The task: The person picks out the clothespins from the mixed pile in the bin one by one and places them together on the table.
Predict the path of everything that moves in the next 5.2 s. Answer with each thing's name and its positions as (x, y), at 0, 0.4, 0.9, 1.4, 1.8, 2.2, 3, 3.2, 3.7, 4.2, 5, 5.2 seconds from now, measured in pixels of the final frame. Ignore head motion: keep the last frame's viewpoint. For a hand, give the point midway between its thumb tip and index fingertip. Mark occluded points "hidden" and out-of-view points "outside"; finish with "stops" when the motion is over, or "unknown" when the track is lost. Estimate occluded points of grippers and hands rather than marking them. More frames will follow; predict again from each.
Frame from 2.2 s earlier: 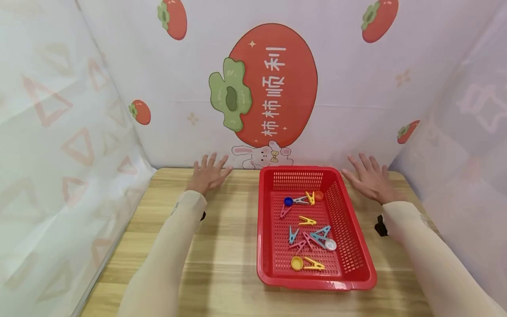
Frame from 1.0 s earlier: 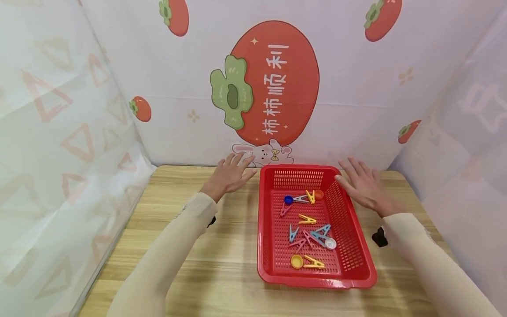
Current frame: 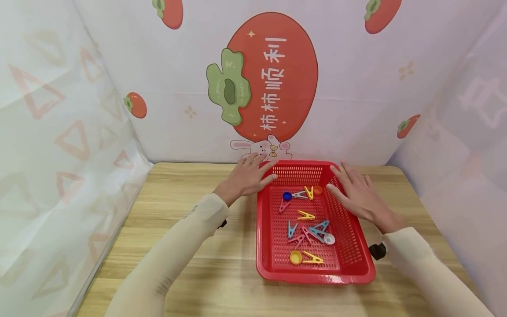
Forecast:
left hand: (277, 169) (285, 176) (293, 187) (299, 199) (302, 206) (303, 212) (298, 213) (302, 213) (305, 216) (307, 213) (302, 212) (301, 212)
right hand: (331, 178) (330, 185) (331, 194) (329, 200) (329, 203) (330, 206) (334, 207) stops

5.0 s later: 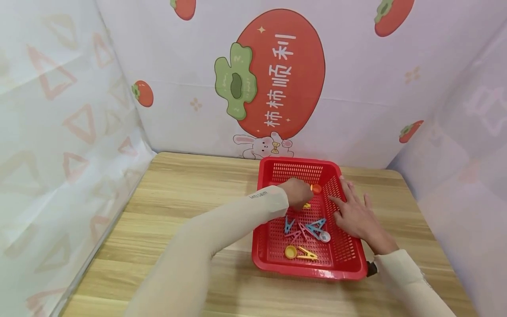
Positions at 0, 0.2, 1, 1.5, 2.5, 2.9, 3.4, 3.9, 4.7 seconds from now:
yellow clothespin: (307, 206) (305, 206) (298, 202) (292, 199) (271, 178) (260, 175) (242, 174) (223, 174) (201, 177)
left hand: (301, 209) (300, 208) (293, 205) (287, 202) (268, 183) (257, 180) (238, 179) (217, 179) (196, 183)

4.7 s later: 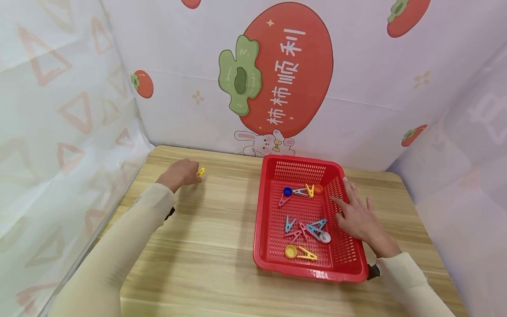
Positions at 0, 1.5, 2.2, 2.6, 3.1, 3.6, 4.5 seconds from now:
yellow clothespin: (200, 173) (191, 178) (190, 177) (192, 182) stops
left hand: (195, 179) (184, 186) (186, 182) (194, 178) (216, 172) (243, 168) (289, 173)

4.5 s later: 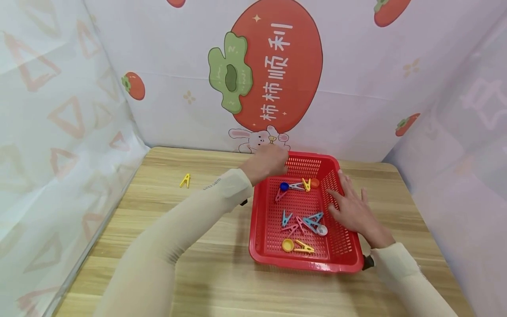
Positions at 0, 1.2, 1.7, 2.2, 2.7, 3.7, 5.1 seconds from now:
light blue clothespin: (286, 218) (286, 218) (286, 218) (286, 218) (286, 227) hidden (294, 200)
left hand: (283, 169) (304, 193) (301, 201) (299, 211) (293, 216) (293, 218) (288, 202)

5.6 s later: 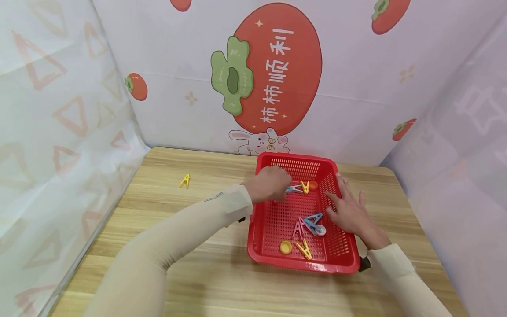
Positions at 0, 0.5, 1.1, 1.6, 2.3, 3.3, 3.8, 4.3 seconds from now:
light blue clothespin: (288, 190) (276, 182) (254, 175) (238, 173) (217, 180) (202, 183) (198, 181) (199, 178)
left hand: (283, 196) (272, 186) (250, 178) (231, 177) (211, 185) (197, 189) (193, 187) (194, 184)

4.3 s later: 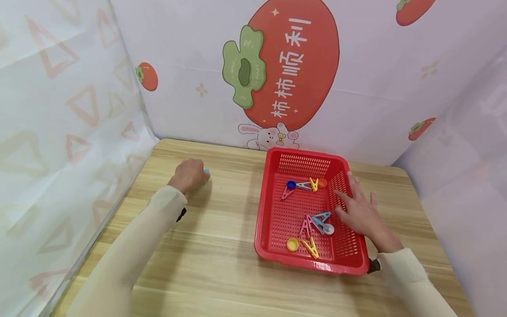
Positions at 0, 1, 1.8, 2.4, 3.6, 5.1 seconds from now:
left hand: (202, 177) (206, 178) (206, 178) (210, 172) (243, 167) (301, 202)

